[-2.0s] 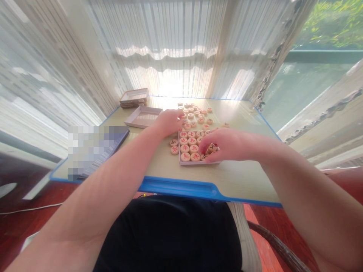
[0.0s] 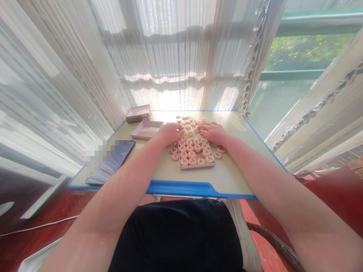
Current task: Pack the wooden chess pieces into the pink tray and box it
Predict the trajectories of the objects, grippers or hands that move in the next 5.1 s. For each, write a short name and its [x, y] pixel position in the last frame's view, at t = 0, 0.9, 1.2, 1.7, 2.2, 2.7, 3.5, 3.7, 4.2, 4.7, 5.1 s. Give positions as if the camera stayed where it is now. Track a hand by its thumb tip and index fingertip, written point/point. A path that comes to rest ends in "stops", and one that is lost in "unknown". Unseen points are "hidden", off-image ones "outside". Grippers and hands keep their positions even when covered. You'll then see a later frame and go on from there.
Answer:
round wooden chess piece: hidden [209, 130] [208, 129] [199, 145] [204, 154] [205, 155] [205, 151] [204, 151] stops
right hand: [201, 130]/[197, 127] [207, 129]/[207, 129] [207, 130]/[206, 127] [200, 148]/[196, 144] [201, 161]/[201, 163] [205, 160]/[200, 161] [203, 157]/[203, 158] [202, 158]/[201, 158] [202, 156]/[199, 156] [201, 153]/[198, 157] [199, 155]/[202, 158]

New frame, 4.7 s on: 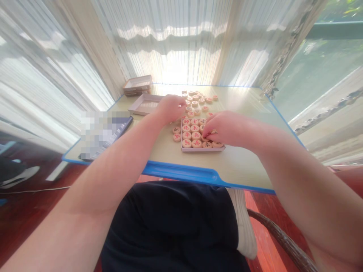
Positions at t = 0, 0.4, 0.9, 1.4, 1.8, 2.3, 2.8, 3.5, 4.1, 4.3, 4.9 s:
round wooden chess piece: hidden hidden hidden hidden hidden hidden hidden hidden [192, 108] [192, 106] [201, 105]
left hand: [183, 107]/[185, 109] [183, 107]/[185, 108] [184, 108]/[185, 109] [184, 108]/[186, 110] [182, 104]/[187, 94] [181, 104]/[187, 89] [193, 103]/[196, 101] [191, 108]/[192, 107] [194, 111]/[190, 110] [192, 108]/[189, 107] [202, 109]/[204, 104]
right hand: [208, 136]/[204, 140] [206, 137]/[209, 141] [208, 136]/[206, 140] [213, 115]/[206, 117] [216, 111]/[211, 104] [216, 107]/[212, 107] [214, 105]/[212, 114] [214, 103]/[213, 115] [213, 100]/[208, 109] [212, 102]/[207, 109] [206, 111]/[201, 107]

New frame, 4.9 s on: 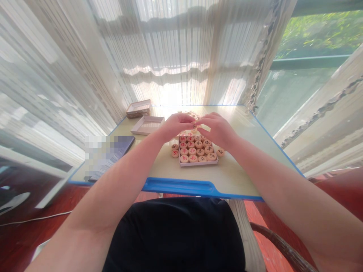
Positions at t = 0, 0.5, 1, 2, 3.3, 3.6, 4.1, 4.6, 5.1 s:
round wooden chess piece: [194, 125] [195, 125] [196, 126] [201, 133] [201, 148] [201, 151] stops
left hand: [196, 127]/[197, 123] [198, 128]/[201, 123] [196, 127]/[202, 122] [191, 122]/[191, 117] [189, 118]/[190, 119] [188, 119]/[191, 119] [188, 120]/[191, 121] [189, 120]/[191, 121] [180, 123]/[183, 119]
right hand: [199, 129]/[194, 126] [198, 129]/[195, 126] [196, 130]/[194, 126] [201, 136]/[202, 133] [199, 154]/[200, 148] [199, 148]/[199, 144] [200, 150]/[200, 149] [198, 142]/[198, 143] [203, 129]/[202, 127]

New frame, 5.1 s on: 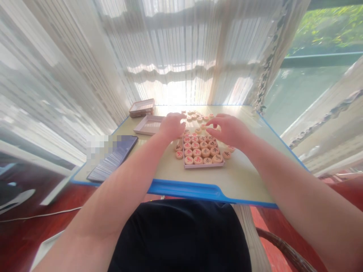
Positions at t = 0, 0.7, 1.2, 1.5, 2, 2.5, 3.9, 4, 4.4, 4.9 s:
left hand: [184, 123]/[187, 119] [189, 130]/[189, 130] [179, 125]/[183, 125] [181, 126]/[183, 126] [182, 125]/[184, 119] [186, 121]/[191, 116] [207, 168]/[205, 157] [205, 168]/[205, 156] [204, 166]/[204, 153] [198, 160]/[196, 151]
right hand: [208, 129]/[207, 128] [212, 125]/[214, 125] [214, 124]/[215, 119] [206, 120]/[202, 121] [202, 119]/[202, 119] [200, 117]/[200, 114] [211, 164]/[213, 156] [211, 166]/[212, 157] [205, 171]/[205, 157] [214, 159]/[211, 150]

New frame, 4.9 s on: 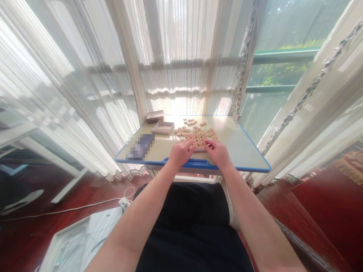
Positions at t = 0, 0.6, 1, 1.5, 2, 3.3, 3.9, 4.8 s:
left hand: [195, 148]/[193, 143] [186, 146]/[187, 146] [185, 144]/[185, 145] [184, 145]/[184, 147] [184, 144]/[184, 145] [138, 119]/[140, 115] [157, 127]/[156, 130] [145, 122]/[147, 126]
right hand: [204, 146]/[203, 142] [204, 146]/[202, 144] [203, 147]/[199, 146] [203, 148]/[200, 146] [204, 148]/[200, 147] [162, 133]/[160, 128] [164, 131]/[164, 128] [156, 114]/[156, 111]

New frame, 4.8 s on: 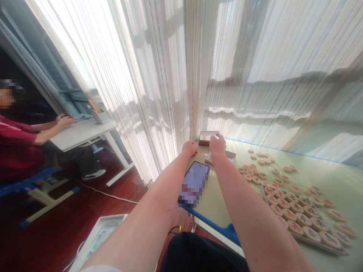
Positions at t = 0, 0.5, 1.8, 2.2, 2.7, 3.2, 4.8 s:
printed cardboard box lid: [208, 141] [209, 140] [219, 150] [287, 184] outside outside [318, 218]
empty pink tray: [208, 136] [209, 135] [205, 139] [212, 140] [214, 144] stops
left hand: [197, 142]/[198, 147] [199, 142]/[199, 138] [204, 142]/[201, 139] [206, 140]/[205, 141] [324, 210]/[302, 208] outside [331, 256]/[290, 189]
right hand: [213, 137]/[213, 133] [214, 141]/[218, 137] [221, 133]/[220, 129] [284, 151]/[280, 143] outside unknown

